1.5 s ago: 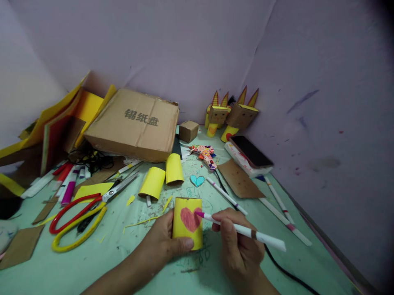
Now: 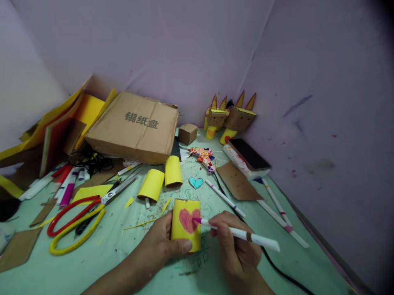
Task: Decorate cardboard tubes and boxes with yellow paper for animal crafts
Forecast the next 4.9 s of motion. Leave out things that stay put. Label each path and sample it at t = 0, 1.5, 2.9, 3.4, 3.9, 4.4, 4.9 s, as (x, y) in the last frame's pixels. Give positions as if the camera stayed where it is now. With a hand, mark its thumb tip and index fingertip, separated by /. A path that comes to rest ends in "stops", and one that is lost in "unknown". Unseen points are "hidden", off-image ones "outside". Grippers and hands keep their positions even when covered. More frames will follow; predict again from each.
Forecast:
yellow tube with pink heart: (187, 225) (185, 241) (95, 169) (153, 197) (200, 203) stops
white marker with pink tip: (237, 234) (202, 229) (143, 199) (206, 200) (233, 190) (234, 170) (254, 166)
small marker cap: (147, 203) (147, 203) hidden hidden (208, 186) (200, 172) (188, 161)
left hand: (196, 245)/(197, 218) (180, 279)/(202, 233) (112, 179)/(106, 173) (165, 213)/(160, 192) (181, 225)/(195, 194) (200, 171)/(197, 163) (196, 164)/(193, 166)
right hand: (217, 224)/(207, 226) (199, 256)/(194, 210) (143, 207)/(141, 202) (190, 202)/(195, 204) (208, 188)/(220, 191) (205, 172)/(222, 175) (253, 164)/(225, 162)

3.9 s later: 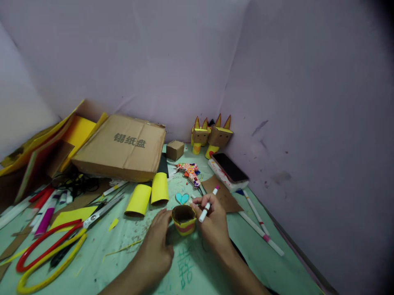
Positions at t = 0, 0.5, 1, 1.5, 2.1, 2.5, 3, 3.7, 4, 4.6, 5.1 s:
white marker with pink tip: (209, 205) (204, 188) (218, 186) (214, 192) (207, 195) (225, 189) (265, 212) (265, 225) stops
small marker cap: (191, 202) (181, 189) (170, 180) (175, 192) (179, 197) (193, 180) hidden hidden hidden hidden hidden
left hand: (166, 244)/(179, 211) (180, 188)/(178, 182) (176, 183)/(174, 184) (179, 192)/(183, 195) (181, 196)/(181, 202) (164, 178)/(167, 178) (160, 176)/(154, 193) (171, 227)/(158, 230) outside (167, 267)/(171, 286) (176, 236)/(172, 212)
right hand: (191, 203)/(202, 206) (184, 189)/(200, 191) (221, 181)/(201, 179) (218, 186)/(203, 193) (206, 190)/(197, 197) (224, 185)/(218, 188) (274, 234)/(254, 211) (239, 245)/(229, 230) outside (186, 286)/outside (192, 236)/(191, 197)

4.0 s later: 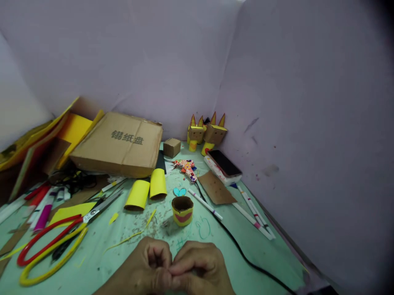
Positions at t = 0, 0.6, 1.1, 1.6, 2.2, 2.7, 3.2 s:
yellow tube with pink heart: (182, 211) (182, 211) (182, 211) (170, 217) (178, 215) (184, 208) (181, 211)
plain yellow-covered tube: (137, 195) (137, 195) (137, 195) (137, 195) (137, 195) (141, 187) (120, 202)
left hand: (171, 281)/(163, 279) (169, 249)/(172, 267) (175, 224)/(171, 203) (171, 214)/(171, 206) (154, 216)/(160, 199) (145, 183)/(144, 184) (168, 181)/(157, 179)
right hand: (167, 285)/(166, 275) (186, 265)/(183, 279) (190, 224)/(189, 190) (164, 232)/(162, 206) (163, 229)/(167, 209) (167, 222)/(175, 202) (171, 229)/(176, 194)

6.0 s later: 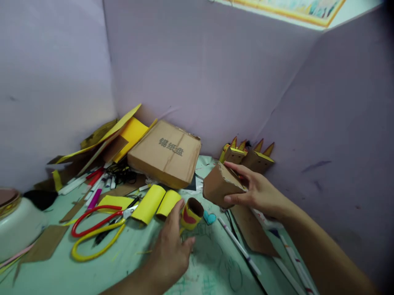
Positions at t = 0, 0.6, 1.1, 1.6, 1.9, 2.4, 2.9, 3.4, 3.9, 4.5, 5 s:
yellow tube with pink heart: (191, 214) (190, 217) (196, 219) (204, 194) stops
small brown cardboard box: (223, 186) (188, 207) (189, 208) (233, 230) (212, 259) (217, 260) (211, 255) (216, 254) (211, 238) (213, 240) (214, 240)
blue paper heart: (209, 218) (209, 218) (209, 218) (209, 218) (209, 218) (209, 218) (215, 214) (277, 241) stops
left hand: (187, 236)/(181, 202) (190, 234)/(193, 212) (197, 227)/(197, 213) (208, 208)/(203, 189) (201, 247)/(200, 223) (200, 269)/(203, 223) (194, 266)/(200, 229) (206, 264)/(199, 215) (201, 249)/(190, 210) (201, 214)/(202, 208) (210, 259)/(199, 207)
right hand: (223, 194)/(222, 163) (200, 217)/(196, 179) (203, 215)/(200, 176) (235, 247)/(233, 199) (228, 280)/(206, 232) (220, 223)/(215, 208) (226, 219)/(218, 210) (257, 269)/(256, 231) (217, 257)/(219, 214) (225, 222)/(212, 217) (209, 259)/(215, 213)

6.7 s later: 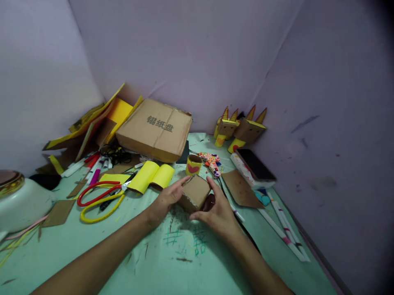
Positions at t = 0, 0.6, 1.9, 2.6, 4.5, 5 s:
small brown cardboard box: (195, 193) (196, 195) (187, 194) (193, 210) hidden (200, 187)
left hand: (187, 188)/(191, 178) (197, 212)/(185, 172) (186, 186)/(186, 175) (185, 188)/(192, 189) (62, 139)/(65, 133) (8, 102)/(9, 101)
right hand: (187, 214)/(205, 177) (192, 210)/(204, 175) (225, 174)/(206, 174) (208, 188)/(198, 192) unknown

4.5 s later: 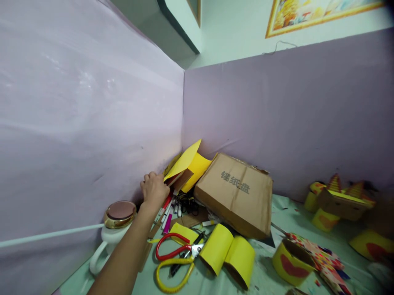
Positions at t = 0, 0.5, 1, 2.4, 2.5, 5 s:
long yellow paper strip: hidden (161, 158) outside outside outside outside
small yellow paper piece: (183, 234) (183, 234) (183, 234) (183, 234) (183, 234) (248, 233)
left hand: (163, 182)/(164, 177) (151, 158)/(150, 156) unknown

